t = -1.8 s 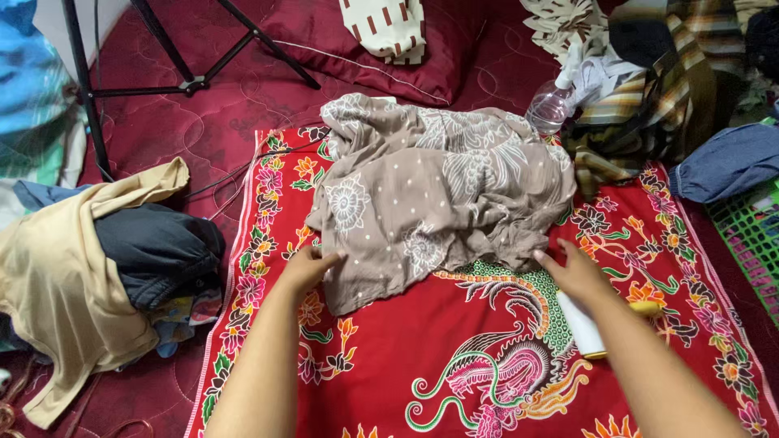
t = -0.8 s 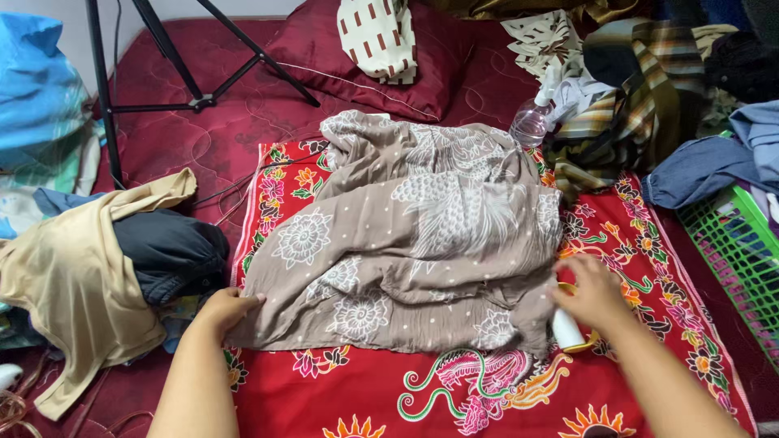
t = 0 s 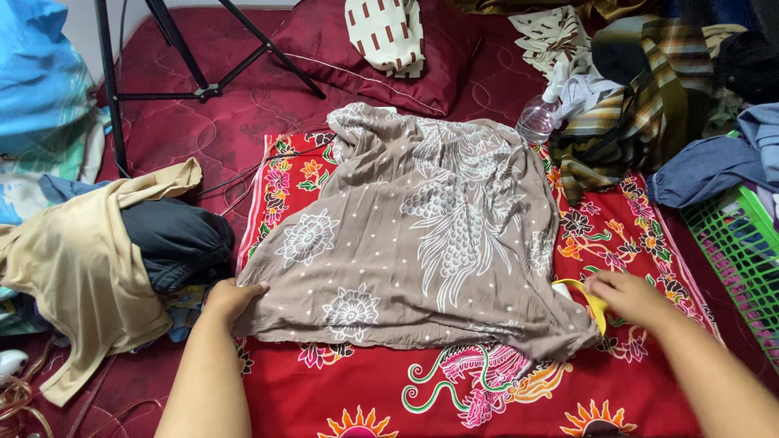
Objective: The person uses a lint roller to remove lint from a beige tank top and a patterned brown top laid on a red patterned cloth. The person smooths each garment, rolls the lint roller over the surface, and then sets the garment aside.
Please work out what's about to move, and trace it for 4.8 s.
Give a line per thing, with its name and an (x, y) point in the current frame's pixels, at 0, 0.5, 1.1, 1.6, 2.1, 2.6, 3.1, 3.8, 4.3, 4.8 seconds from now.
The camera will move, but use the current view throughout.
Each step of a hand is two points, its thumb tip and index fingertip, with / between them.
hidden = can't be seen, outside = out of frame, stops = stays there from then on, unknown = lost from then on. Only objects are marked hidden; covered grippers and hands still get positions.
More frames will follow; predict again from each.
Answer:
brown top with white pattern: (420, 243) (421, 245) (422, 234) (409, 217) (418, 227) (438, 227) (436, 229) (426, 227) (434, 237) (432, 238)
yellow-handled lint roller: (587, 304) (605, 263) (446, 280) (375, 249) (499, 258) (424, 256) (495, 256) (302, 305) (622, 293) (571, 268)
left hand: (267, 288)/(252, 290) (268, 278)/(262, 287) (276, 271)/(266, 282) (264, 261)/(271, 268) (266, 264)/(272, 269) (274, 267)/(265, 277) (274, 266)/(266, 276) (276, 265)/(266, 274) (277, 264)/(268, 269) (300, 268)/(277, 261)
right hand: (592, 285)/(587, 287) (622, 251)/(628, 253) (460, 262)/(463, 270) (388, 232)/(393, 240) (510, 244)/(514, 252) (436, 242)/(444, 263) (510, 237)/(515, 249) (305, 284)/(323, 294) (636, 270)/(652, 284) (554, 301)/(572, 294)

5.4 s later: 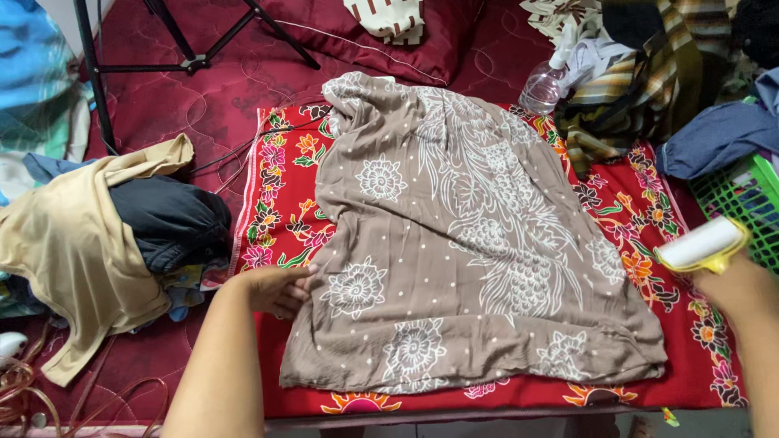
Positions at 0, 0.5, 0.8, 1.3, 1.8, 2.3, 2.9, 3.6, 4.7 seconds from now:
brown top with white pattern: (463, 249) (466, 244) (459, 242) (471, 239) (471, 237) (472, 234) (473, 238) (480, 239) (477, 244)
yellow-handled lint roller: (704, 248) (348, 301) (580, 280) (375, 271) (647, 270) (353, 272) (581, 221) (640, 242) (643, 209)
left hand: (313, 271)/(307, 291) (323, 254)/(320, 272) (329, 260)/(322, 275) (335, 240)/(329, 246) (336, 245)/(332, 251) (330, 245)/(324, 261) (329, 248)/(322, 249) (331, 253)/(323, 254) (327, 263)/(310, 246)
right hand: (685, 287)/(709, 284) (350, 292)/(365, 290) (589, 274)/(606, 282) (391, 257)/(395, 273) (657, 254)/(669, 250) (353, 246)/(367, 254) (608, 203)/(614, 206) (663, 228)/(658, 235) (626, 236)/(630, 226)

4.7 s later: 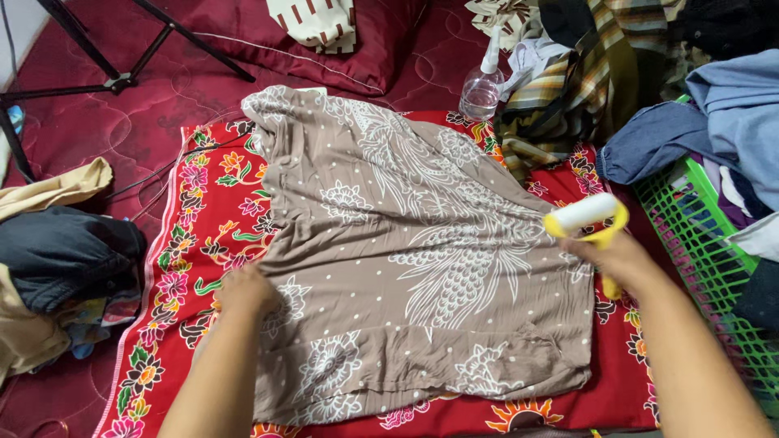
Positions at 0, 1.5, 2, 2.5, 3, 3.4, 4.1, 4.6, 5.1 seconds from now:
brown top with white pattern: (420, 262) (397, 274) (408, 275) (408, 266) (404, 263) (397, 266) (406, 270) (411, 271) (399, 271)
yellow-handled lint roller: (588, 220) (573, 209) (301, 349) (552, 252) (398, 275) (459, 224) (582, 248) (329, 323) (466, 238)
left hand: (263, 287)/(247, 268) (254, 296)/(250, 296) (271, 281)/(247, 292) (273, 266)/(267, 288) (261, 267)/(265, 271) (271, 276)/(261, 287) (267, 275)/(259, 278) (270, 275)/(262, 283) (269, 273)/(262, 275)
right hand: (571, 249)/(578, 237) (573, 236)/(592, 234) (303, 337)/(327, 331) (562, 238)/(576, 244) (408, 266)/(411, 264) (481, 224)/(488, 221) (582, 235)/(595, 235) (333, 305)/(347, 313) (479, 229)/(489, 230)

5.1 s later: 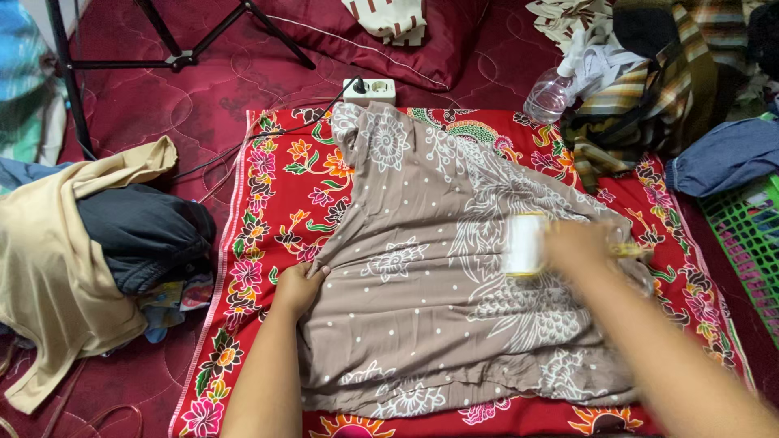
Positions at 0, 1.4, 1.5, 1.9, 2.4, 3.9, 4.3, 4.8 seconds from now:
brown top with white pattern: (463, 274) (465, 274) (469, 275) (475, 281) (453, 289) (459, 276) (468, 274) (467, 272)
yellow-handled lint roller: (531, 245) (572, 285) (645, 289) (639, 257) (650, 307) (534, 305) (467, 282) (590, 318)
left hand: (330, 267)/(319, 268) (327, 269)/(316, 275) (326, 268)/(315, 273) (322, 267)/(304, 265) (290, 339)/(289, 315) (324, 277)/(315, 277) stops
right hand: (548, 237)/(554, 238) (590, 276)/(597, 278) (653, 273)/(665, 280) (629, 286)/(644, 274) (677, 336)/(666, 324) (548, 297)/(555, 295) (485, 272)/(498, 276) (617, 309)/(629, 313)

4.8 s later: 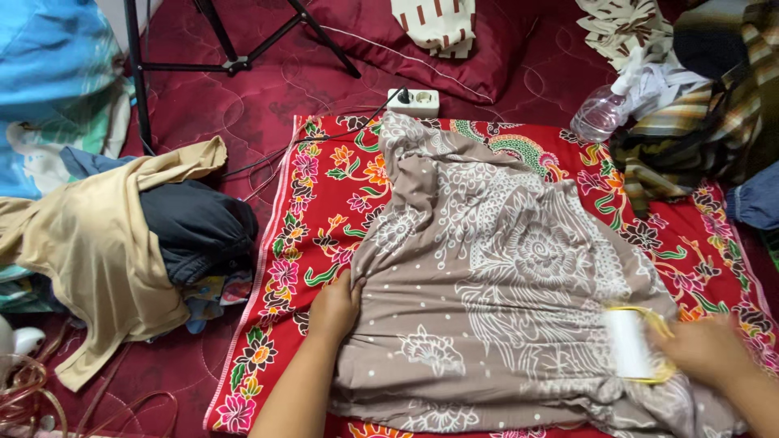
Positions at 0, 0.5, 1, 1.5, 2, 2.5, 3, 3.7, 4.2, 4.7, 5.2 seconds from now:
brown top with white pattern: (505, 286) (519, 289) (518, 293) (517, 292) (506, 289) (510, 292) (506, 295) (489, 305) (500, 297) (509, 290) (503, 298)
yellow-handled lint roller: (637, 344) (389, 309) (712, 304) (437, 273) (508, 273) (644, 300) (656, 268) (610, 245) (704, 183) (446, 334) (534, 271)
left hand: (363, 279)/(351, 282) (365, 279)/(349, 277) (367, 277)/(353, 273) (364, 280)/(350, 277) (364, 278)/(352, 273) (363, 278)/(348, 274) (367, 263)/(340, 255) (362, 266)/(349, 271) (347, 264)/(323, 249) (353, 290)/(339, 284) (354, 276)/(346, 278)
right hand: (669, 337)/(682, 343) (398, 288)/(418, 297) (696, 279)/(717, 296) (449, 259)/(455, 267) (524, 263)/(526, 265) (667, 300)/(668, 304) (650, 301)/(670, 292) (600, 271)/(603, 270) (673, 216)/(691, 205) (458, 326)/(469, 324) (548, 269)/(556, 268)

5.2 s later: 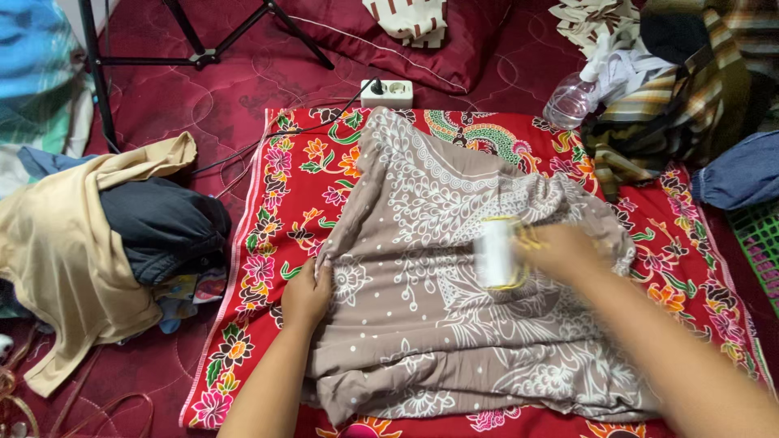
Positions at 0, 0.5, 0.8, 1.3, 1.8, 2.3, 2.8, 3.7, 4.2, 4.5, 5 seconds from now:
brown top with white pattern: (475, 280) (476, 274) (481, 275) (473, 271) (481, 275) (481, 271) (486, 279) (469, 295) (455, 306) (463, 290) (474, 279)
yellow-handled lint roller: (504, 253) (560, 267) (549, 233) (500, 246) (401, 284) (620, 260) (362, 261) (603, 295) (543, 218) (616, 146) (355, 309)
left hand: (327, 264)/(319, 267) (324, 261)/(317, 271) (329, 260)/(320, 269) (321, 258)/(318, 268) (336, 258)/(322, 264) (332, 260)/(318, 264) (334, 261)/(320, 265) (295, 331)/(302, 335) (339, 235)/(310, 232) (305, 192)/(300, 180) (321, 278)/(296, 250)
right hand: (516, 250)/(525, 249) (571, 259)/(579, 262) (561, 233)/(577, 232) (513, 238)/(516, 247) (411, 268)/(420, 264) (620, 250)/(642, 250) (364, 251)/(377, 252) (629, 321)/(619, 315) (547, 246)/(553, 239) (601, 184)/(608, 174) (360, 304)/(376, 298)

